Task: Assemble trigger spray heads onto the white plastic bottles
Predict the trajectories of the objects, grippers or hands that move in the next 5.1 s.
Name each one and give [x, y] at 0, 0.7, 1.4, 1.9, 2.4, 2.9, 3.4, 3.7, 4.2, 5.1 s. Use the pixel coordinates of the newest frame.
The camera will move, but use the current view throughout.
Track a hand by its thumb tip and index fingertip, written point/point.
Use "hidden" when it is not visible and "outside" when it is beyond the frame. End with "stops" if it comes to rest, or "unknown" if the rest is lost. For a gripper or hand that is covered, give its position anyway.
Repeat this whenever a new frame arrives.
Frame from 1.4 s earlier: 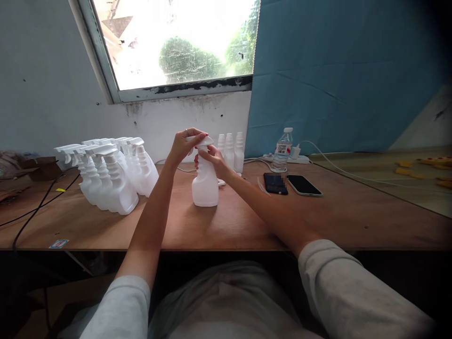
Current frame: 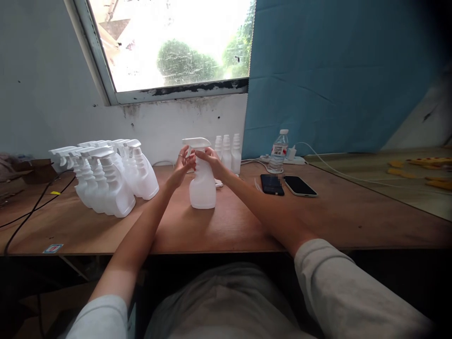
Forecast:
white plastic bottle: [203, 187] [187, 195] [132, 190] [134, 194] stops
white trigger spray head: [198, 144] [178, 150] [116, 152] stops
white trigger spray head: hidden [211, 187] [211, 187] [211, 187] [209, 191] [214, 194] [216, 194] [215, 196] [215, 196] [220, 193]
small white ring gasket: [242, 191] [242, 191] [242, 191] [241, 191] [233, 187] [218, 186] hidden hidden hidden hidden
left hand: [194, 160]/[195, 146] [185, 204]/[180, 197] [144, 197]/[121, 182] [211, 178]/[207, 174] [210, 190]/[209, 183] [219, 195]/[215, 184] [222, 201]/[216, 188] [219, 200]/[215, 192] [217, 200]/[213, 191] [219, 199]/[218, 194]
right hand: [196, 152]/[196, 154] [186, 169]/[177, 169] [225, 179]/[222, 169] [242, 190]/[240, 191] [234, 186]/[234, 186] [219, 186]/[220, 186] [218, 192]/[216, 193] [217, 194]/[217, 194] [217, 195]/[216, 196] [232, 180]/[229, 182]

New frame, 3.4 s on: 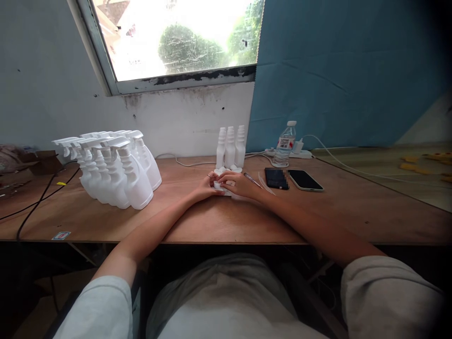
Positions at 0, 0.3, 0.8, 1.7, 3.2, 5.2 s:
left hand: [225, 193]/[219, 181] [222, 192]/[218, 184] [220, 192]/[216, 183] [222, 191]/[220, 187] [221, 192]/[223, 186] [222, 194]/[221, 191]
right hand: [221, 185]/[219, 185] [220, 187]/[220, 187] [220, 188]/[218, 188] [236, 173]/[232, 175] [228, 184]/[225, 180] [208, 157]/[221, 155]

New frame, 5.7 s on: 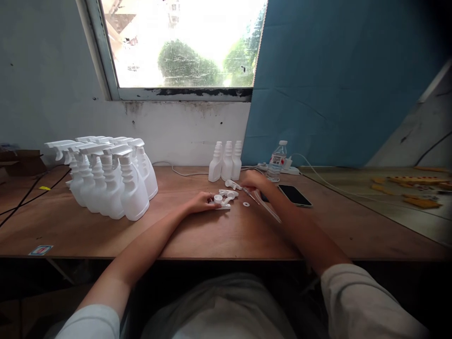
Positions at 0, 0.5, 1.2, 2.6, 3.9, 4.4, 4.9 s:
white plastic bottle: [215, 165] [215, 165] [215, 165] [215, 165] [215, 165] [210, 169] [208, 182]
white trigger spray head: [222, 202] [222, 203] [222, 202] [221, 203] [251, 172] [298, 131] [271, 67]
thin white dip tube: [260, 202] [262, 202] [233, 159] hidden [257, 151] [248, 151] [233, 126]
left hand: [221, 207]/[220, 205] [222, 207]/[219, 205] [222, 206]/[218, 205] [221, 207]/[218, 206] [214, 170]/[207, 166] [204, 182]/[203, 179] [200, 193]/[200, 188]
right hand: [239, 189]/[245, 189] [264, 203]/[267, 205] [228, 174]/[229, 178] unknown

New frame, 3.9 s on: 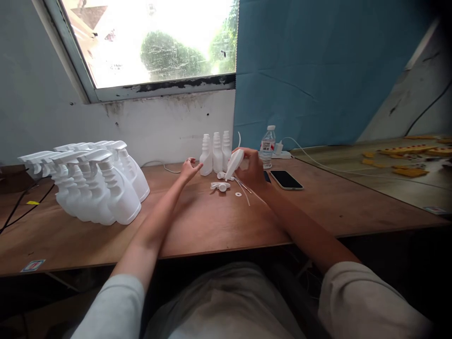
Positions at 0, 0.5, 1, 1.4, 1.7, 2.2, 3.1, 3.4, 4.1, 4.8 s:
white plastic bottle: [206, 158] [199, 164] [196, 177] [197, 177] [199, 177] [199, 178] [199, 181] [199, 180] [199, 181] [197, 184]
white trigger spray head: [236, 162] [275, 114] [235, 48] [223, 51] [211, 44] [205, 45] [198, 144] [198, 141] [196, 141] [193, 142]
thin white dip tube: [239, 140] [229, 141] [209, 117] [210, 119] [208, 116] [208, 118] hidden hidden hidden hidden
left hand: [203, 164]/[196, 161] [196, 177]/[195, 174] [190, 189]/[190, 184] [192, 190]/[192, 184] [193, 191]/[193, 185] [193, 191]/[193, 185] [193, 192]/[194, 186] [196, 159]/[186, 145] [194, 140]/[195, 137] [193, 140]/[195, 138]
right hand: [232, 163]/[237, 153] [255, 120]/[258, 117] [220, 62]/[222, 70] [208, 61]/[216, 73] [200, 56]/[209, 69] [197, 56]/[206, 67] [192, 149]/[201, 148] [191, 150]/[202, 149] [194, 150]/[199, 147] [191, 149]/[194, 148]

